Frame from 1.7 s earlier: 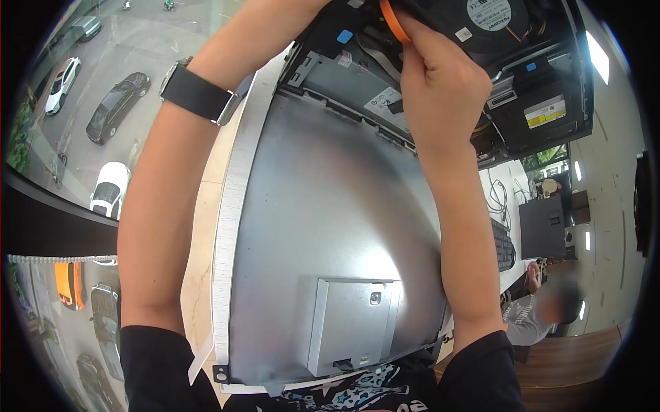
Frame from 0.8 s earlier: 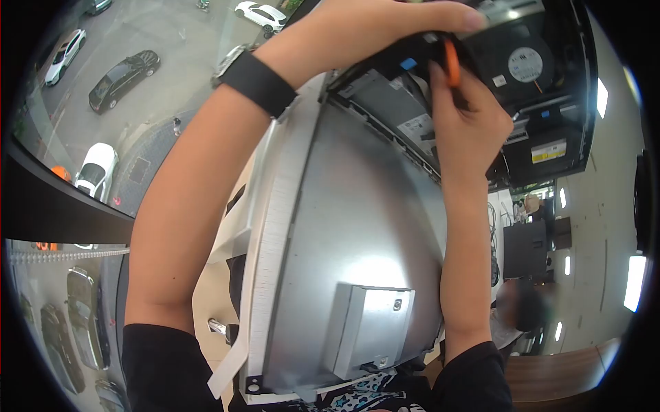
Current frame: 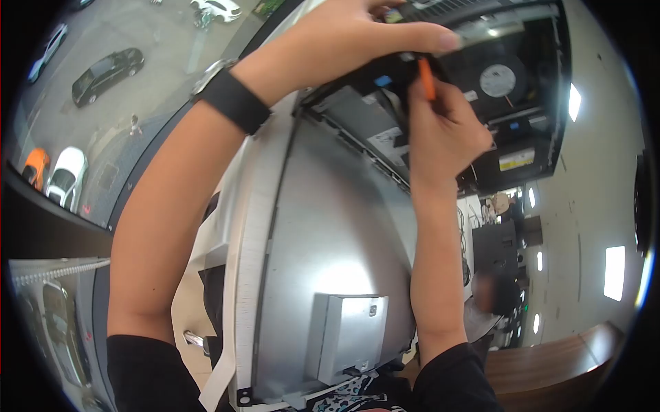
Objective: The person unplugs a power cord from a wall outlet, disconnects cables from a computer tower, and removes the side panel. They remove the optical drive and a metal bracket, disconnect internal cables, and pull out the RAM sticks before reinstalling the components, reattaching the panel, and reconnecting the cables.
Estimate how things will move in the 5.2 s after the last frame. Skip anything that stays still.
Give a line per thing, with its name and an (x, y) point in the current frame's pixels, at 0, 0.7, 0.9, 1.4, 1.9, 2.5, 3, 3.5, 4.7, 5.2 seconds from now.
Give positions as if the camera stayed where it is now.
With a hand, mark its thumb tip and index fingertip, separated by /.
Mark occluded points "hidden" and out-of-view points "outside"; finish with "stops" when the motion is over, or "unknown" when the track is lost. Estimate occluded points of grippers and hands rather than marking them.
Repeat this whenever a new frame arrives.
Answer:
computer side panel: (335, 263) (335, 263) (335, 263) (335, 263) (335, 263) (335, 263) (359, 269) (316, 245) (491, 146) (480, 136)
orange SATA cable: (427, 78) (420, 75) (416, 74) (419, 74) (411, 70) (383, 54) (366, 52) (366, 52) hidden hidden
left hand: (461, 33)/(414, 31) (483, 46)/(431, 29) (482, 44)/(430, 25) (485, 48)/(425, 22) (423, 26)/(402, 25) outside/(325, 7) (426, 116)/(377, 12) (307, 411)/(344, 339) (597, 115)/(590, 88) (586, 86)/(568, 67)
right hand: (419, 84)/(426, 77) (417, 79)/(424, 81) (414, 78)/(420, 79) (414, 81)/(421, 82) (414, 83)/(415, 88) (392, 89)/(393, 87) (422, 371)/(441, 339) (406, 364)/(404, 349) (566, 177)/(577, 166) (583, 118)/(573, 131)

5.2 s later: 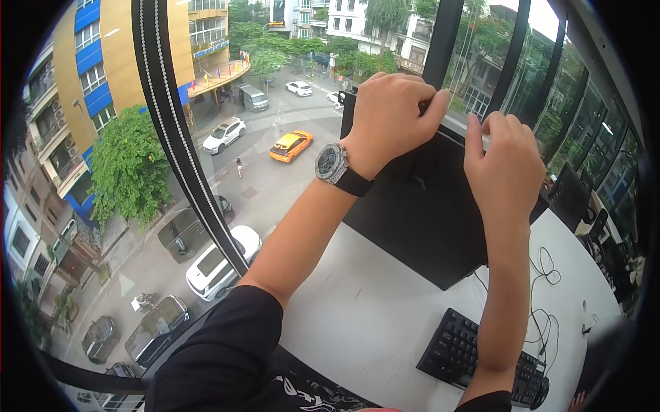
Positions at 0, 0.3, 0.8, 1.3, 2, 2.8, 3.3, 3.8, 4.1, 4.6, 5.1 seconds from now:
black computer tower: (438, 191) (438, 191) (438, 191) (438, 191) (441, 192) (445, 188) (438, 213) (433, 237) (433, 237) (428, 234) (404, 212)
computer side panel: (428, 206) (426, 204) (424, 205) (423, 201) (438, 203) (434, 199) (393, 207) hidden hidden hidden hidden
left hand: (444, 97)/(425, 106) (433, 90)/(411, 101) (435, 91)/(410, 104) (426, 85)/(404, 107) (418, 130)/(413, 100) (356, 123)/(346, 115) (384, 128)/(396, 129) (420, 147)/(443, 150) (421, 174)/(443, 175) (357, 305)/(376, 259) (340, 264)/(319, 206)
right hand: (476, 120)/(492, 141) (472, 126)/(488, 154) (477, 113)/(489, 151) (469, 113)/(488, 152) (514, 154)/(527, 172) (424, 287)/(462, 254) (360, 351)/(423, 301) (355, 383)/(402, 317) (461, 217)/(467, 201) (465, 182)/(443, 181) (469, 171)/(443, 168)

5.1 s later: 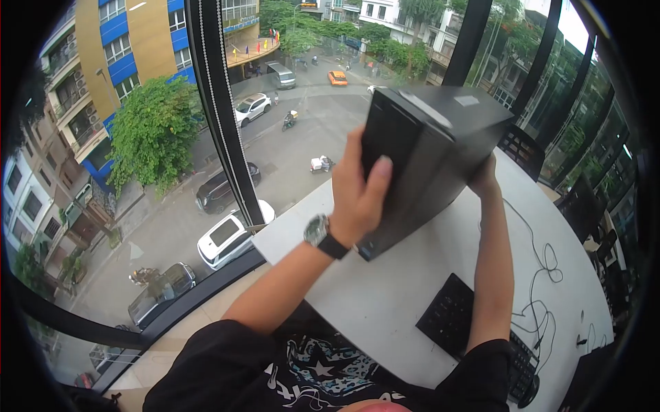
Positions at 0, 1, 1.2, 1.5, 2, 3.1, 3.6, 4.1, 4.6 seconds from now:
black computer tower: (428, 160) (445, 169) stops
black power cord: (497, 236) (497, 236) (497, 236) (494, 241) (503, 244) (475, 254) stops
left hand: (386, 160)/(372, 123) (354, 115)/(375, 117) (360, 112)/(379, 114) (353, 112)/(370, 112) stops
right hand: (483, 142)/(462, 138) (511, 209)/(499, 204) (518, 212)/(506, 213) (498, 236)/(498, 235) (523, 237)/(519, 236) (479, 264)/(485, 256) (473, 272)/(494, 273) (468, 264)/(488, 268) (486, 262)/(496, 250)

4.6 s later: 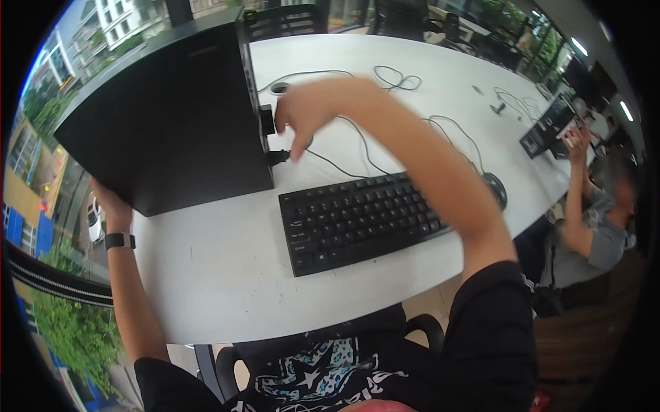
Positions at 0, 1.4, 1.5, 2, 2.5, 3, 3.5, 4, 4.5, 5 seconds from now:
black USB cable: hidden outside (372, 18) (277, 122) (270, 120) stops
black USB cable: (273, 82) (273, 82) (273, 82) (273, 82) (273, 82) (273, 82) (273, 82) (275, 83) (276, 84) (271, 111)
right hand: (292, 155)/(298, 131) outside (392, 6)/(382, 10) (286, 109)/(291, 121) (279, 109)/(287, 121) (340, 107)/(326, 91) (253, 109)/(252, 106) (280, 72)/(274, 71) (282, 72)/(275, 83) (279, 107)/(276, 111)

